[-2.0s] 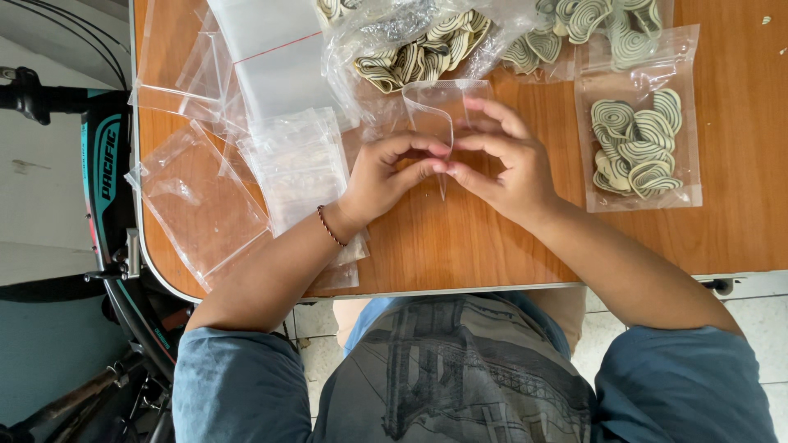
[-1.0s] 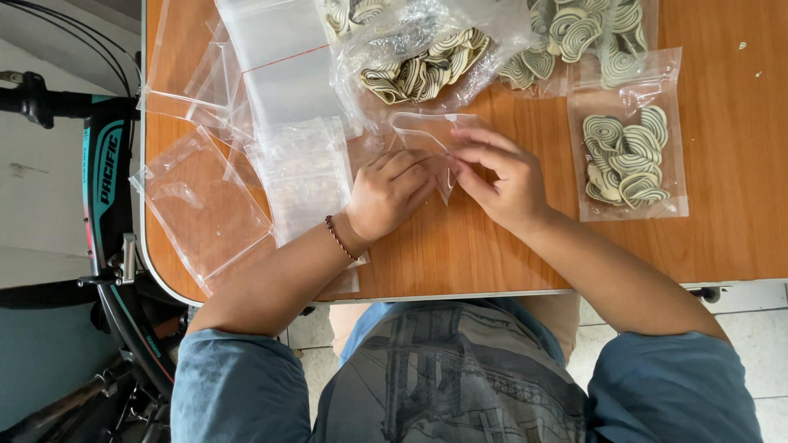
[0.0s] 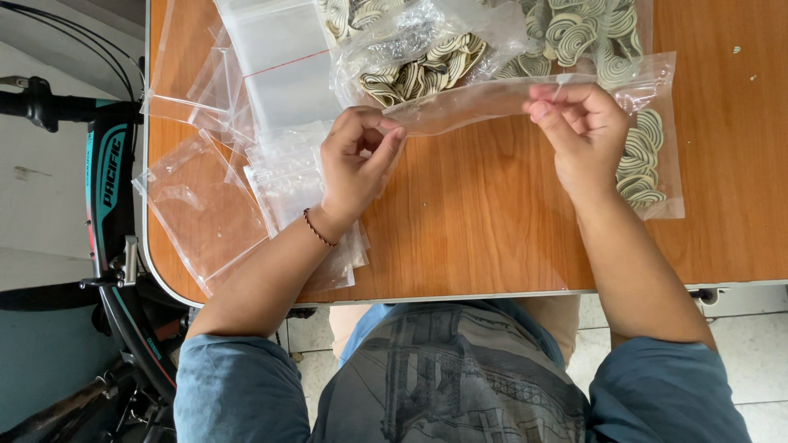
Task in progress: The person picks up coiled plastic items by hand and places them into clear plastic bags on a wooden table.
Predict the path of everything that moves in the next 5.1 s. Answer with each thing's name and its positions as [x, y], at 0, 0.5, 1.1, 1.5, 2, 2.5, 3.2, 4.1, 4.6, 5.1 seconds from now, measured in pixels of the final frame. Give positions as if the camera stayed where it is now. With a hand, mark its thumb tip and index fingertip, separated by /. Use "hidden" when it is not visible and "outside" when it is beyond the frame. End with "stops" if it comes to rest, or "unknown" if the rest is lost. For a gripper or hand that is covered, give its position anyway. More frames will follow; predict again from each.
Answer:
left hand: [398, 130]/[390, 131] [381, 132]/[386, 128] [374, 118]/[384, 125] [374, 133]/[381, 117] [386, 128]/[377, 124] [395, 136]/[379, 121] [420, 147]/[405, 131] [399, 131]/[394, 123] [397, 133]/[395, 125] [395, 126]/[384, 124]
right hand: [535, 107]/[548, 101] [528, 125]/[534, 94] [517, 154]/[533, 151] [534, 139]/[539, 104] [592, 171]/[530, 145] [570, 109]/[551, 96] [553, 91]/[552, 76] [534, 91]/[544, 82] [539, 106]/[547, 78] [519, 112]/[524, 106]

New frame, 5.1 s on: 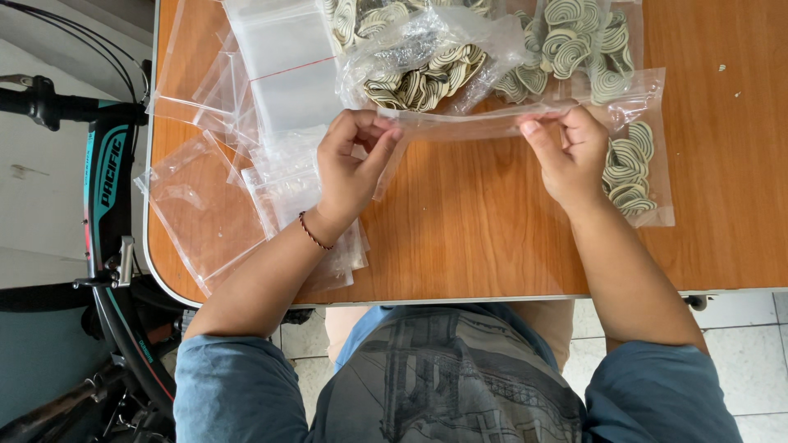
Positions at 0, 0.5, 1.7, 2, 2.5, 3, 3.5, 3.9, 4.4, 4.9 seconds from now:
clear zip pouch: [468, 124] [469, 118] [474, 112] [475, 113] [476, 115] [472, 122] [476, 131] [464, 158] [451, 165] [448, 167]
left hand: [399, 129]/[388, 127] [398, 129]/[387, 124] [401, 137]/[384, 118] [396, 133]/[378, 125] [393, 137]/[388, 131] [392, 125]/[373, 106] [391, 128]/[387, 135] [454, 219]/[419, 112] [447, 208]/[440, 137] [438, 207]/[435, 140]
right hand: [519, 119]/[523, 113] [514, 126]/[520, 125] [526, 154]/[532, 111] [535, 146]/[524, 151] [551, 131]/[533, 106] [533, 158]/[535, 169] [535, 170]/[525, 134] [519, 179]/[517, 191] [496, 181]/[505, 187] [472, 200]/[458, 171]

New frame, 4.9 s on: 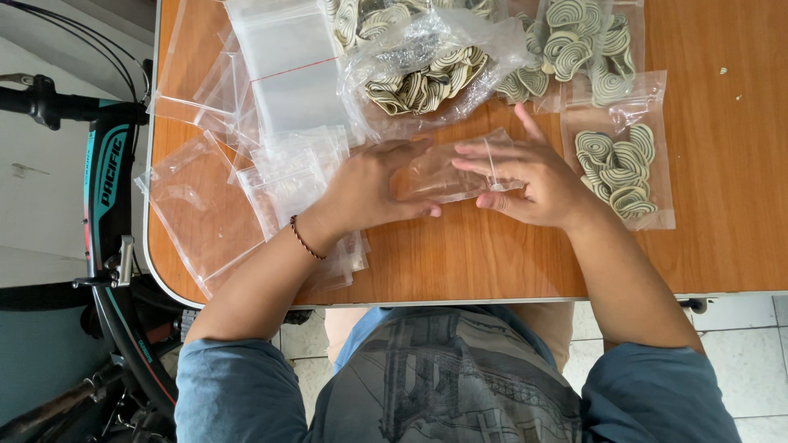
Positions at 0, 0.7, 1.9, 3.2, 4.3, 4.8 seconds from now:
clear zip pouch: [449, 170] [446, 165] [414, 167] [404, 200] [408, 199] [365, 170]
left hand: [439, 209]/[437, 142] [444, 207]/[436, 165] [410, 220]/[396, 98] [434, 229]/[414, 152] [393, 231]/[443, 147] [363, 227]/[346, 89]
right hand: [473, 203]/[459, 174] [493, 209]/[519, 114] [448, 219]/[439, 157] [737, 298]/[646, 327] [447, 117]/[422, 98] [443, 120]/[432, 108]

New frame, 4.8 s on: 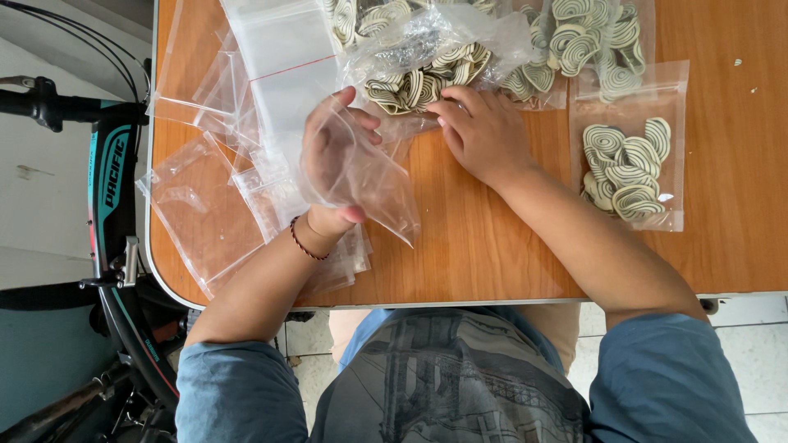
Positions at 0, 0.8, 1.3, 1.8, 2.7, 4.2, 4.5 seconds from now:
clear zip pouch: [363, 172] [417, 180] [412, 166] [407, 155] [418, 192] [404, 160] [404, 154]
striped spiral piece: hidden hidden [465, 72] [485, 134] hidden hidden hidden
striped spiral piece: hidden hidden hidden hidden hidden [481, 106] [456, 151]
left hand: [361, 232]/[343, 89] [452, 219]/[455, 147] [453, 197]/[439, 125] [448, 184]/[426, 109] [451, 231]/[462, 167] [451, 187]/[429, 119] [451, 184]/[426, 109]
right hand: [445, 118]/[432, 106] [456, 104]/[444, 86] [476, 94]/[465, 77] [496, 122]/[499, 124] [462, 93]/[455, 81] [494, 98]/[490, 107] [467, 149]/[466, 138]

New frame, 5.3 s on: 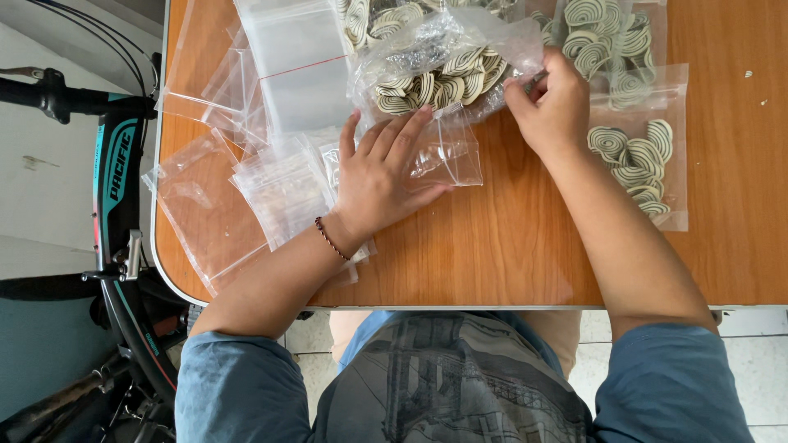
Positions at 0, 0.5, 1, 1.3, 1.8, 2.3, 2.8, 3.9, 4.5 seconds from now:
left hand: [455, 181]/[426, 109] [454, 180]/[419, 106] [452, 183]/[430, 116] [447, 194]/[431, 121] [448, 193]/[431, 118] [441, 192]/[428, 111] stops
right hand: [509, 81]/[524, 70] [514, 97]/[520, 87] [500, 111]/[506, 114] [471, 113]/[461, 92] [460, 115]/[449, 86] [462, 115]/[445, 92] [470, 118]/[448, 100] [469, 112]/[441, 93] [465, 108]/[443, 96]

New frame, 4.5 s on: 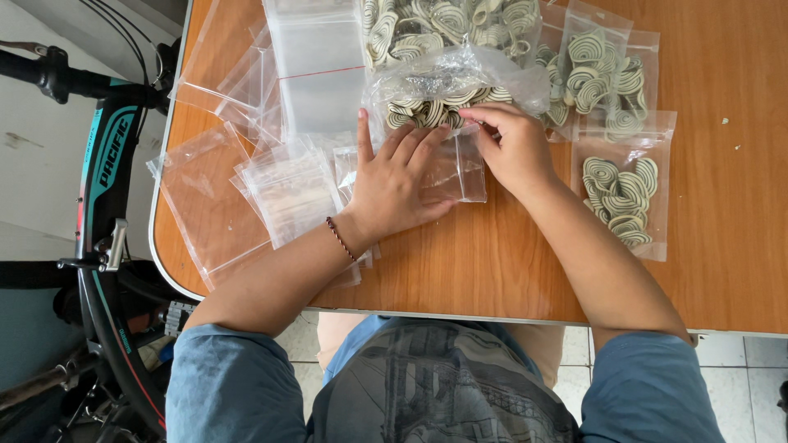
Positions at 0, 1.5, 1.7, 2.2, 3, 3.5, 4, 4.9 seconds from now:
clear zip pouch: [416, 170] [414, 150] [403, 149] [402, 150] [406, 147] [407, 145] [417, 155] [398, 148]
left hand: [451, 201]/[445, 124] [443, 193]/[406, 103] [430, 197]/[395, 102] [432, 195]/[396, 103] [436, 193]/[398, 105] [436, 195]/[395, 105] [451, 205]/[414, 112] [428, 200]/[390, 105]
right hand: [480, 124]/[461, 112] [446, 146]/[445, 140] [460, 129]/[457, 106] [443, 120]/[439, 110] [440, 91]/[443, 110] [439, 115]/[443, 111] [441, 138]/[431, 132] [434, 116]/[429, 106]

